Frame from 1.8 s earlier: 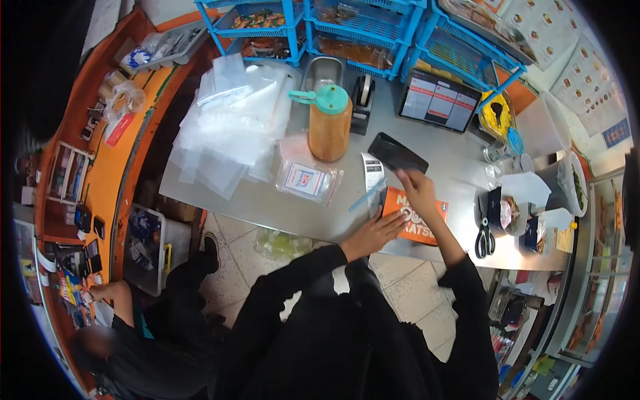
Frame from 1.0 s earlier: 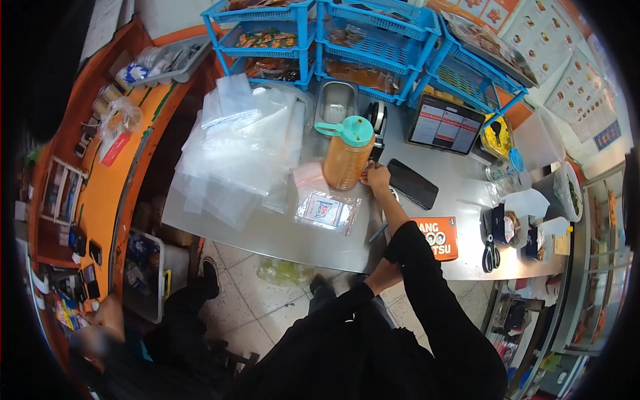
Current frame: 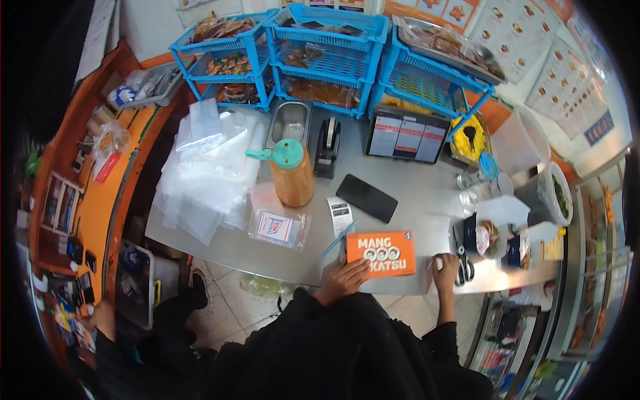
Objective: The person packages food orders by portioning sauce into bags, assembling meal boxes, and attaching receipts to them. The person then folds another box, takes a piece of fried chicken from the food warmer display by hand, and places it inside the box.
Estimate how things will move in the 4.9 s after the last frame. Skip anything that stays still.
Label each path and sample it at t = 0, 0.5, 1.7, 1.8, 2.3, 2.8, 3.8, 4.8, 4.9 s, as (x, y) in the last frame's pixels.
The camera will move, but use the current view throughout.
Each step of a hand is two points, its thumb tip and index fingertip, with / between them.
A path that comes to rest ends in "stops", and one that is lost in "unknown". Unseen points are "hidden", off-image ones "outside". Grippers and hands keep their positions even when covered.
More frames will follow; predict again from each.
orange Mang Katsu meal box: (380, 254) (378, 254) (364, 248) (362, 248) (351, 236) stops
orange Mang Katsu meal box: (487, 232) (487, 232) (487, 232) (487, 232) (487, 234) (451, 266) (460, 258) (457, 262) (456, 263)
black-and-white scissors: (463, 264) hidden (464, 263) (462, 262) (434, 208) stops
left hand: (364, 279)/(368, 268) (365, 280)/(369, 268) (358, 274)/(358, 263) (355, 274)/(355, 263) (342, 264)/(342, 253) (445, 246)/(443, 234) (457, 229)/(461, 224) (440, 286)/(451, 267) (440, 286)/(451, 268)
right hand: (435, 256)/(437, 253) (409, 133)/(412, 119) (440, 261)/(454, 249) (441, 266)/(456, 257) (464, 246)/(479, 241) (486, 247)/(498, 241) (485, 229)/(486, 224) (468, 283)/(472, 267) (465, 285)/(470, 269)

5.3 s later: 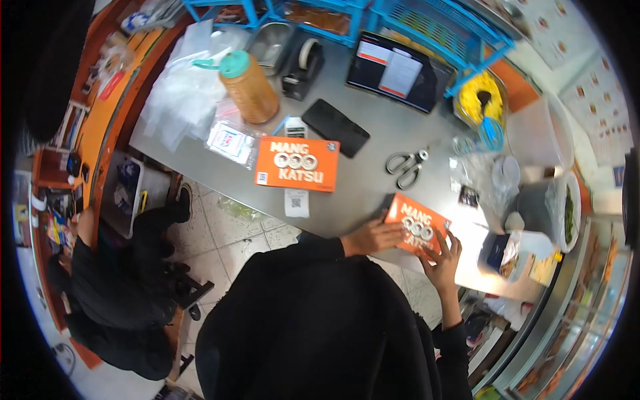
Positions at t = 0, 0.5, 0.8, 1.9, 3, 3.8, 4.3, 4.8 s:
orange Mang Katsu meal box: (416, 226) (368, 245) (370, 245) (416, 229) (440, 174) stops
orange Mang Katsu meal box: (508, 254) (508, 254) (508, 254) (508, 254) (457, 245) (460, 246) (455, 247) (450, 251)
left hand: (394, 246)/(405, 236) (383, 244)/(392, 236) (383, 238)/(392, 230) (395, 249)/(401, 237) (486, 228)/(481, 214) (486, 228)/(493, 224) (451, 256)/(468, 238) (444, 273)/(461, 256)
right hand: (420, 250)/(424, 240) (297, 68)/(295, 78) (290, 97)/(288, 106) (415, 258)/(416, 262) (507, 244)/(509, 241) (508, 240)/(510, 239) (489, 262)/(494, 249) (470, 285)/(480, 269)

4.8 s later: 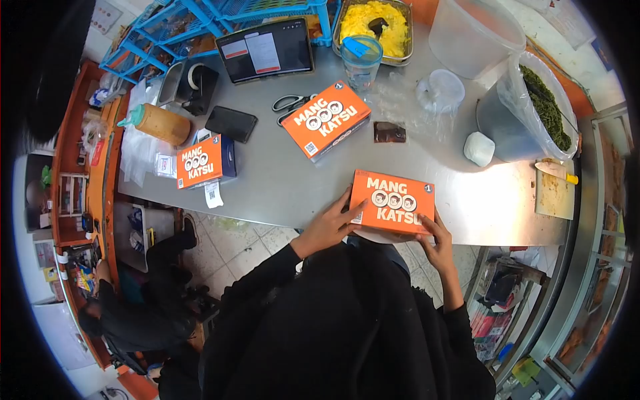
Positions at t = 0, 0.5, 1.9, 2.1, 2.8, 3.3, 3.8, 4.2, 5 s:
orange Mang Katsu meal box: (392, 203) (383, 196) (242, 177) (306, 185) (309, 194) (285, 196) (247, 196) (245, 189) (273, 176)
white printed receipt: (213, 195) (213, 195) (213, 195) (213, 195) (213, 195) (216, 194) (215, 205) (263, 207) (270, 179)
left hand: (355, 228)/(368, 201) (361, 224)/(370, 208) (217, 224)/(220, 215) (277, 214)/(281, 205) (285, 218)/(285, 208) (216, 192)/(209, 186) (223, 212)/(224, 200) (258, 225)/(250, 202) (262, 195)/(259, 174)
right hand: (414, 238)/(420, 214) (401, 232)/(402, 211) (199, 112)/(200, 120) (196, 113)/(201, 123) (322, 227)/(329, 234) (304, 224)/(291, 189) (235, 191)/(241, 177) (277, 200)/(261, 186) (287, 181)/(283, 175)

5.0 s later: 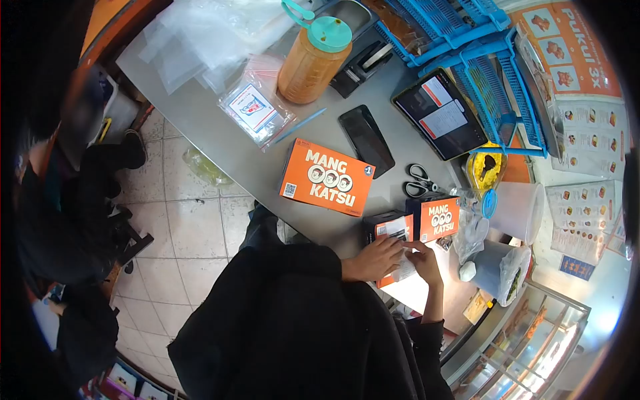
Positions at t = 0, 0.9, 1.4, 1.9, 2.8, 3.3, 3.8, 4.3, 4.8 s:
orange Mang Katsu meal box: (392, 242) (385, 264) (387, 268) (389, 249) (385, 259) (388, 266) (382, 246) (392, 249) (392, 249)
white printed receipt: (398, 250) (397, 269) (396, 279) (402, 257) (396, 274) (398, 270) (400, 265) (402, 260) (396, 267)
left hand: (395, 267)/(405, 251) (388, 268)/(398, 252) (388, 268)/(399, 253) (390, 269)/(402, 256) (389, 269)/(399, 253) (384, 272)/(394, 258) (385, 272)/(394, 259) (388, 307)/(396, 292) (390, 298)/(391, 292)
right hand: (405, 258)/(404, 250) (361, 75)/(357, 82) (346, 94)/(340, 102) (402, 229)/(402, 223) (367, 78)/(365, 83) (342, 85)/(333, 99) (393, 134)/(383, 147) (407, 289)/(398, 294) (411, 302)/(406, 306)

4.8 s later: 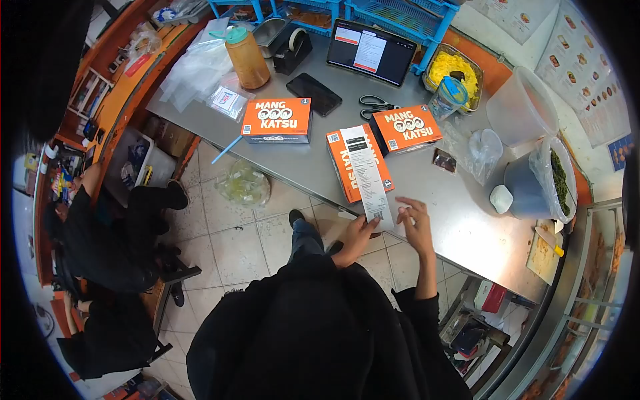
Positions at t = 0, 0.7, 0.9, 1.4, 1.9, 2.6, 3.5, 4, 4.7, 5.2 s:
orange Mang Katsu meal box: (406, 128) (406, 128) (406, 128) (406, 128) (406, 128) (406, 128) (373, 143) (252, 111) (256, 111) (274, 116)
orange Mang Katsu meal box: (360, 163) (360, 163) (360, 163) (373, 196) (376, 216) (418, 130) (396, 134) (241, 82) (278, 99) (276, 96)
white printed receipt: (367, 177) (367, 177) (366, 178) (378, 200) (382, 217) (417, 122) (390, 126) (231, 74) (276, 92) (279, 88)
left hand: (377, 219)/(380, 215) (375, 219)/(381, 218) (359, 210)/(349, 202) (362, 173)/(359, 163) (369, 191)/(368, 181) (399, 166)/(385, 143) (372, 137)/(366, 131) (228, 94)/(240, 92) (230, 103)/(234, 93) (198, 75)/(203, 69)
right hand: (398, 211)/(398, 222) (383, 227)/(385, 245) (382, 230)/(379, 244) (371, 248)/(367, 248) (373, 235)/(377, 226) (447, 126)/(442, 125) (434, 150)/(434, 145) (299, 93)/(312, 97) (319, 121)/(317, 126) (324, 145)/(323, 143)

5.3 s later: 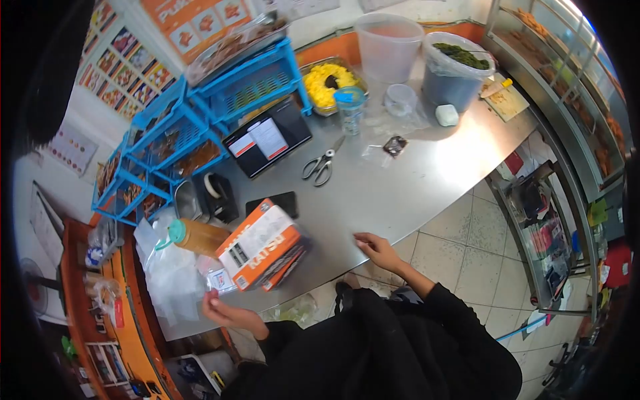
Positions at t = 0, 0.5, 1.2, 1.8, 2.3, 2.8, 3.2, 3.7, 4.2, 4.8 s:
red-and-white foldable chicken box: hidden (480, 62) (480, 62) (501, 48) (542, 62) (529, 55) (550, 92) (592, 162) (610, 187) (599, 172)
left hand: (218, 299)/(212, 288) (446, 281)/(443, 278) (494, 85)/(486, 87) (494, 44)/(492, 46) (546, 80)/(550, 77) (535, 92)/(533, 93) (535, 111)/(533, 111) (589, 146)/(591, 154) (614, 209)/(614, 205) (602, 198)/(601, 195)
right hand: (362, 242)/(359, 235) (476, 307)/(470, 312) (536, 246)/(534, 249) (543, 180)/(541, 183) (538, 96)/(530, 94) (555, 97)/(551, 91) (574, 123)/(575, 121) (600, 181)/(601, 178) (616, 223)/(618, 217) (612, 193)/(615, 184)

